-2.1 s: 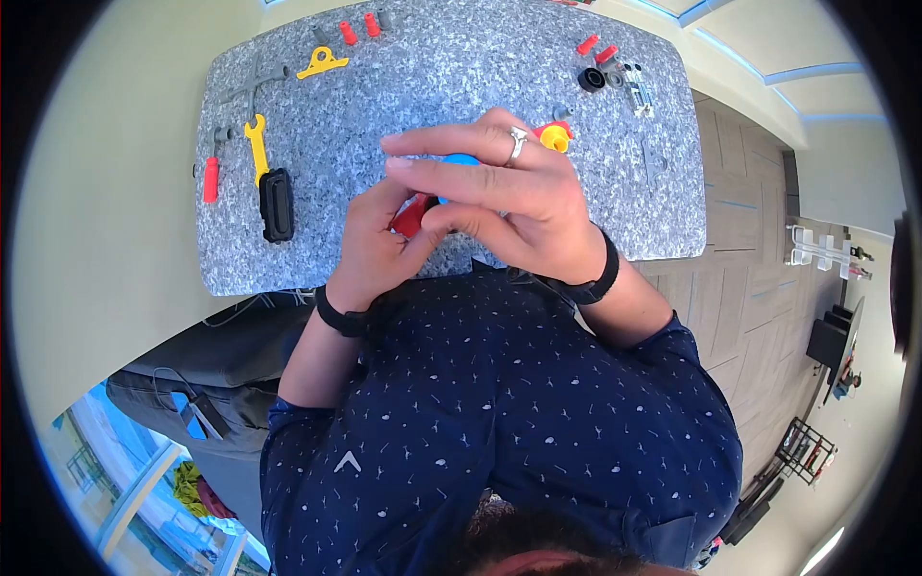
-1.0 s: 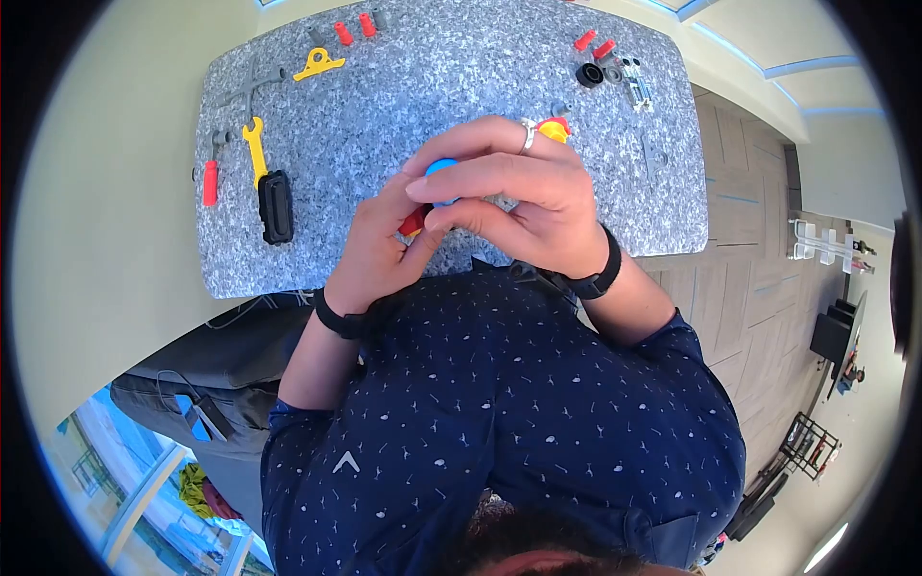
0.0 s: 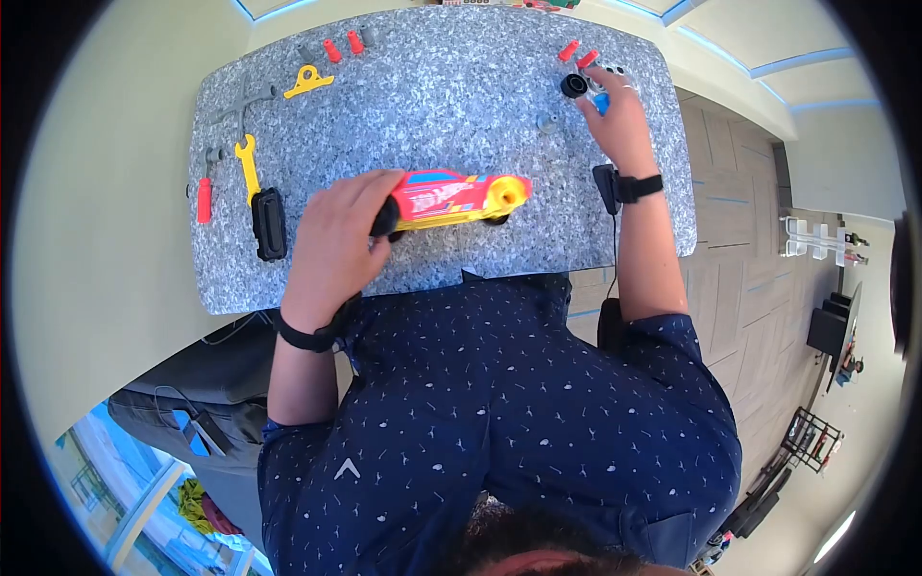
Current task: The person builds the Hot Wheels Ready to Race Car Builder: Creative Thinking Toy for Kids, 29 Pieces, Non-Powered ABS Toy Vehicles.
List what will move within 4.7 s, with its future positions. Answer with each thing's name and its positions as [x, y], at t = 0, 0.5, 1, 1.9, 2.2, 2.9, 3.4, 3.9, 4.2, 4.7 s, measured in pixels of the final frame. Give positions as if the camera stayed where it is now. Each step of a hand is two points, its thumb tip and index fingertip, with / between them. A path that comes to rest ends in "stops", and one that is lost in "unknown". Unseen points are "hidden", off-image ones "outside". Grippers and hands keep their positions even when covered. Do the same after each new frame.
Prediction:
red and yellow toy car: [429, 202] [392, 200] [403, 197] stops
blue-handled screwdriver: [601, 102] [585, 94] [513, 174] [559, 141] [559, 145] [605, 86] [540, 168] [497, 189] [517, 190] [598, 171]
black toy wheel: [573, 85] [572, 95] [479, 193] [474, 202] stops
silver hubcap ring: [594, 84] [594, 84] [594, 84] [594, 84] [594, 84] [596, 83] [499, 183] [471, 207] stops
left hand: [375, 233]/[400, 172] [358, 226]/[362, 165] [393, 228]/[380, 172] [490, 225]/[458, 169] [487, 220]/[460, 169] [480, 223]/[460, 174] [473, 225]/[461, 169] [472, 228]/[458, 179] [468, 225]/[455, 165] [460, 225]/[455, 162]
right hand: [582, 99]/[588, 72] [572, 98]/[568, 75] [487, 186]/[480, 175] [545, 144]/[542, 118] [543, 147]/[540, 128] [592, 92]/[600, 76] [500, 189]/[498, 170] [477, 199]/[468, 188] [486, 218]/[464, 190] [576, 177]/[577, 159]

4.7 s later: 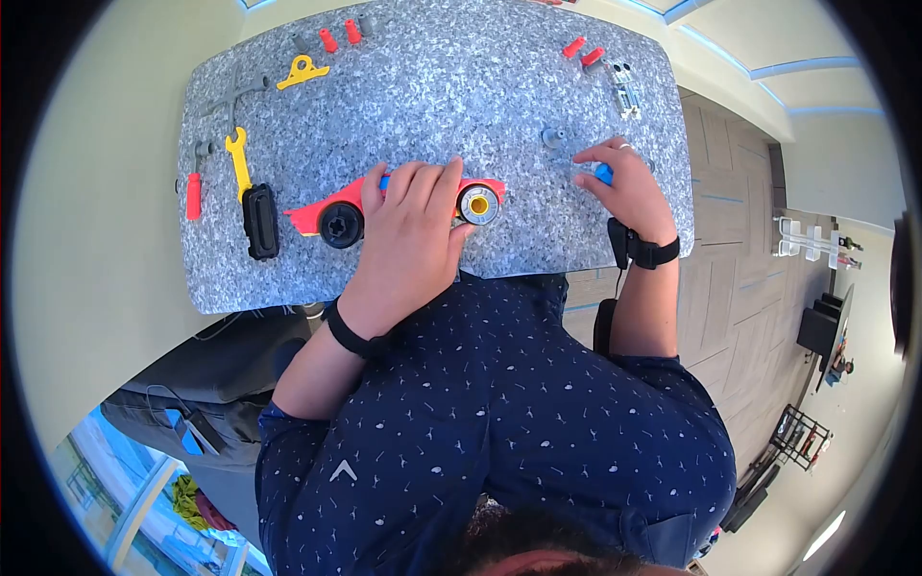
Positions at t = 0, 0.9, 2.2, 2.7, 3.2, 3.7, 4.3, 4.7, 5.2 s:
blue-handled screwdriver: [601, 173] [627, 81] [513, 207] [526, 185] [508, 171] [494, 188] [499, 183] [495, 198] [505, 185]
gray plastic screw: [598, 71] [598, 71] [478, 204] [482, 202] hidden hidden hidden hidden [478, 204]
left hand: [460, 227]/[457, 162] [452, 229]/[458, 167] [463, 231]/[463, 173] [497, 235]/[461, 184] [489, 216]/[484, 177] [488, 212]/[480, 187] [484, 207]/[485, 182] [473, 210]/[479, 189] [470, 207]/[485, 186]
right hand: [578, 178]/[580, 159] [603, 65]/[610, 59] [499, 211]/[467, 187] [576, 166]/[483, 172] [500, 198]/[461, 182] [473, 215]/[461, 156] [474, 212]/[469, 148] [488, 242]/[466, 171] [480, 219]/[471, 149]

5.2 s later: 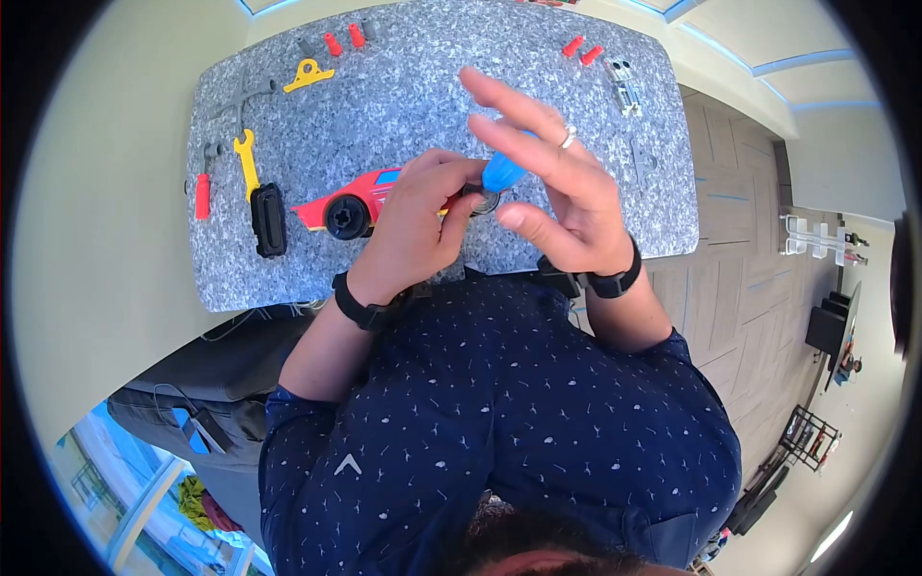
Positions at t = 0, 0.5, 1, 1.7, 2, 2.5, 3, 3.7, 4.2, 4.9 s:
red and yellow toy car: [395, 197] [395, 199] [398, 199] [403, 196] [402, 192] [455, 184] [455, 220] [415, 203] [402, 191] [411, 203]
blue-handled screwdriver: [501, 171] [497, 185] [500, 178] [648, 148] [668, 171] [664, 163] [518, 131] [565, 159] [512, 200] [541, 190]
black toy wheel: [480, 199] [480, 199] [480, 197] [480, 196] [480, 191] [434, 143] [411, 163] [339, 174] [345, 194] [350, 180]
silver hubcap ring: [484, 202] [484, 202] [484, 200] [485, 197] [484, 192] [421, 140] [398, 165] [360, 184] [329, 200] [336, 189]
gray plastic screw: [480, 197] [477, 199] [478, 197] [478, 195] [476, 189] [400, 139] [387, 162] [351, 183] [324, 200] [335, 187]
gray plastic screw: hidden hidden hidden [558, 137] [558, 137] [558, 137] [556, 136] [553, 136] [436, 197] [402, 149]
flat gray bumper plate: [641, 153] [641, 153] [641, 153] [641, 155] [641, 156] [639, 132] [455, 140] [376, 127] [389, 139] [379, 131]
left hand: [472, 201]/[486, 180] [455, 222]/[487, 170] [454, 220]/[487, 171] [448, 202]/[468, 177] [449, 201]/[466, 176] [481, 181]/[449, 129] [467, 183]/[440, 146] [385, 166]/[369, 139] [405, 180]/[353, 146] [409, 172]/[364, 143]
right hand: [478, 207]/[467, 137] [469, 219]/[460, 152] [482, 198]/[490, 154] [627, 145]/[634, 127] [645, 167]/[659, 154] [631, 147]/[638, 129] [471, 159]/[470, 121] [551, 161]/[549, 131] [448, 217]/[434, 183] [568, 208]/[583, 154]

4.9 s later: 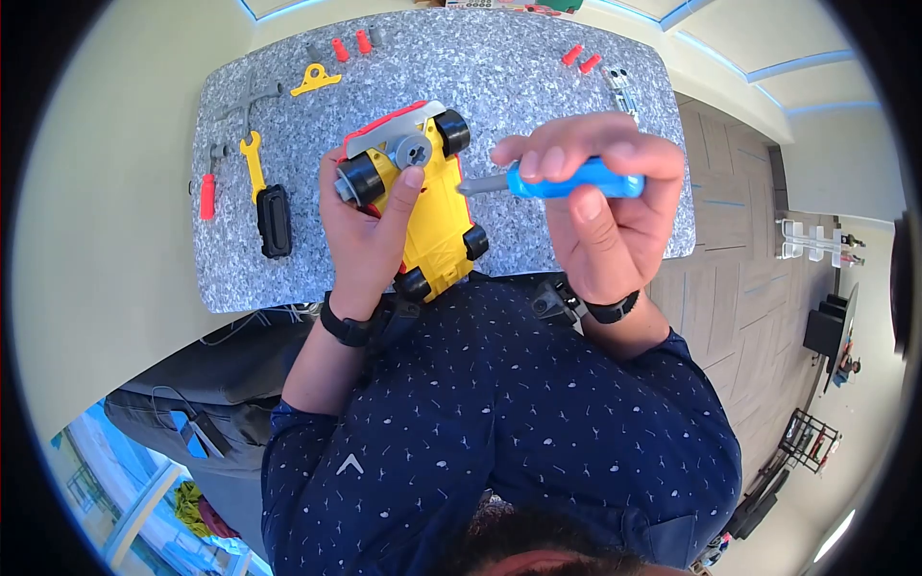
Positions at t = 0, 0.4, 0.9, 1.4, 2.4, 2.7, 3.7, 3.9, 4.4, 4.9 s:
red and yellow toy car: [421, 202] [416, 201] [368, 160] [391, 164] [397, 176] [407, 180] [425, 185] stops
blue-handled screwdriver: [552, 181] [502, 173] [484, 186] [480, 217] [479, 234] [494, 231] [641, 110] [636, 103] [611, 121] [506, 173]
black toy wheel: [362, 179] [365, 178] [364, 218] [377, 230] [380, 248] [392, 254] hidden hidden hidden hidden
silver hubcap ring: [349, 186] [353, 186] [358, 225] [369, 238] hidden hidden hidden hidden hidden hidden
gray plastic screw: [343, 189] [347, 190] [354, 232] [362, 244] [354, 257] [366, 262] hidden hidden hidden hidden
gray plastic screw: [412, 150] [410, 146] [401, 156] [420, 175] [423, 192] [436, 197] hidden hidden hidden hidden
flat gray bumper plate: [392, 131] [387, 131] [394, 147] [421, 163] [425, 177] [435, 184] hidden hidden hidden hidden
chrome twin-pipe engine piece: [625, 102] [625, 102] [625, 102] [625, 102] [625, 102] [625, 102] [625, 102] [630, 106] [592, 117] [487, 172]
left hand: [419, 172]/[375, 144] [419, 181]/[367, 147] [379, 183]/[333, 147] [377, 209]/[361, 164] [417, 202]/[365, 180] [424, 202]/[373, 179] [457, 213]/[475, 194] [475, 213]/[488, 198] [487, 222]/[493, 185] [426, 221]/[416, 160]
right hand: [576, 198]/[590, 149] [484, 208]/[525, 167] [480, 183]/[488, 194] [469, 204]/[474, 218] [460, 247]/[449, 239] [468, 237]/[444, 249] [627, 105]/[639, 96] [621, 103]/[635, 96] [583, 129]/[588, 119] [488, 190]/[487, 164]

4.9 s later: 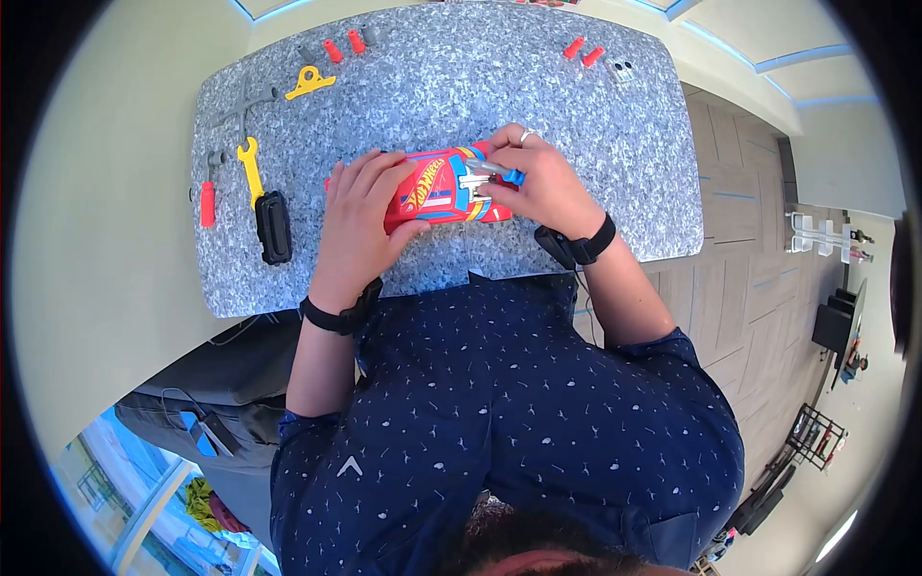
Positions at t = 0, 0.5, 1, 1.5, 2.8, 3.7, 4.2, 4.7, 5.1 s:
red and yellow toy car: [425, 187] [456, 183] [463, 191] [461, 200] stops
blue-handled screwdriver: [504, 174] [615, 102] [649, 73] [445, 197] [606, 75] [513, 145] [425, 172] [410, 176] [416, 169]
chrome twin-pipe engine piece: [480, 180] [515, 184] [521, 197] hidden [522, 195] [522, 195] hidden hidden hidden
chrome engine block with two holes: [622, 71] [622, 71] [631, 70] [423, 205] stops
red plastic screw: [573, 48] [573, 48] [573, 48] [573, 48] [536, 66] [420, 189] hidden hidden hidden
left hand: [423, 226]/[410, 165] [449, 224]/[448, 162] [422, 231]/[404, 148] [420, 229]/[408, 169] [403, 202]/[390, 155] [427, 193]/[429, 165] [423, 193]/[425, 174] [417, 190]/[413, 169] [415, 190]/[416, 160]
right hand: [486, 192]/[485, 166] [581, 91]/[606, 72] [614, 76]/[633, 65] [435, 220]/[419, 178] [557, 73]/[561, 72] [497, 162]/[506, 132] [423, 195]/[403, 166] [400, 202]/[392, 152] [403, 212]/[396, 161]

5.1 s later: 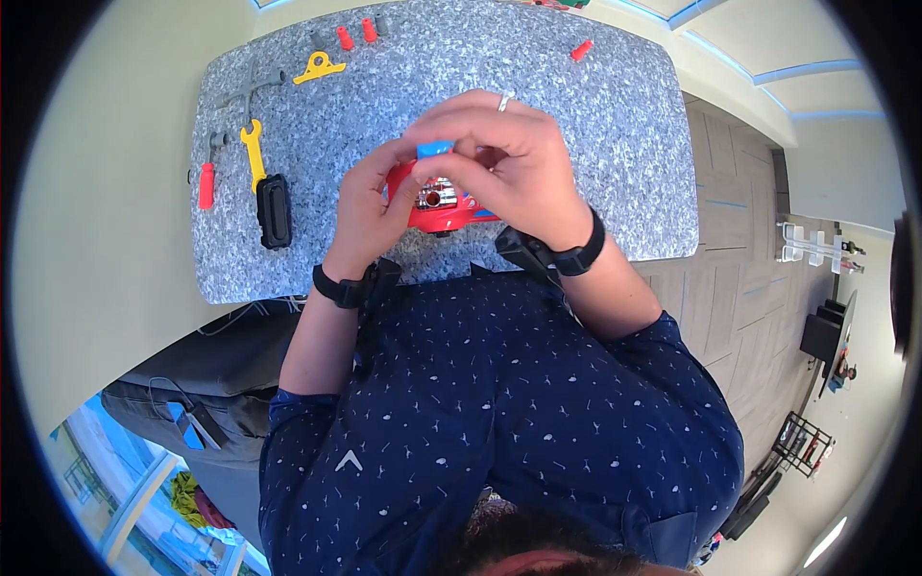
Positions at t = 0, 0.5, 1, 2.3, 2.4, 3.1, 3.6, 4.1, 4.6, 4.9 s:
blue-handled screwdriver: [435, 151] [436, 145] [438, 149] [595, 47] [593, 40] [533, 156] [496, 165] [439, 167] [425, 170] [440, 179]
red plastic screw: [581, 50] [581, 50] [581, 50] [578, 53] [572, 45] [422, 180] [423, 188] hidden hidden hidden
left hand: [424, 177]/[427, 147] [428, 175]/[436, 150] [421, 171]/[426, 144] [447, 207]/[449, 142] [443, 200]/[438, 136] [439, 187]/[437, 148] [449, 194]/[442, 168] [448, 194]/[435, 164] [432, 190]/[428, 172] [432, 190]/[425, 181]
right hand: [418, 194]/[416, 141] [418, 167]/[423, 117] [421, 171]/[409, 128] [578, 45]/[591, 38] [568, 39]/[580, 35] [561, 111]/[514, 117] [560, 133]/[469, 133] [444, 154]/[412, 146] [436, 180]/[406, 145] [431, 200]/[401, 164]

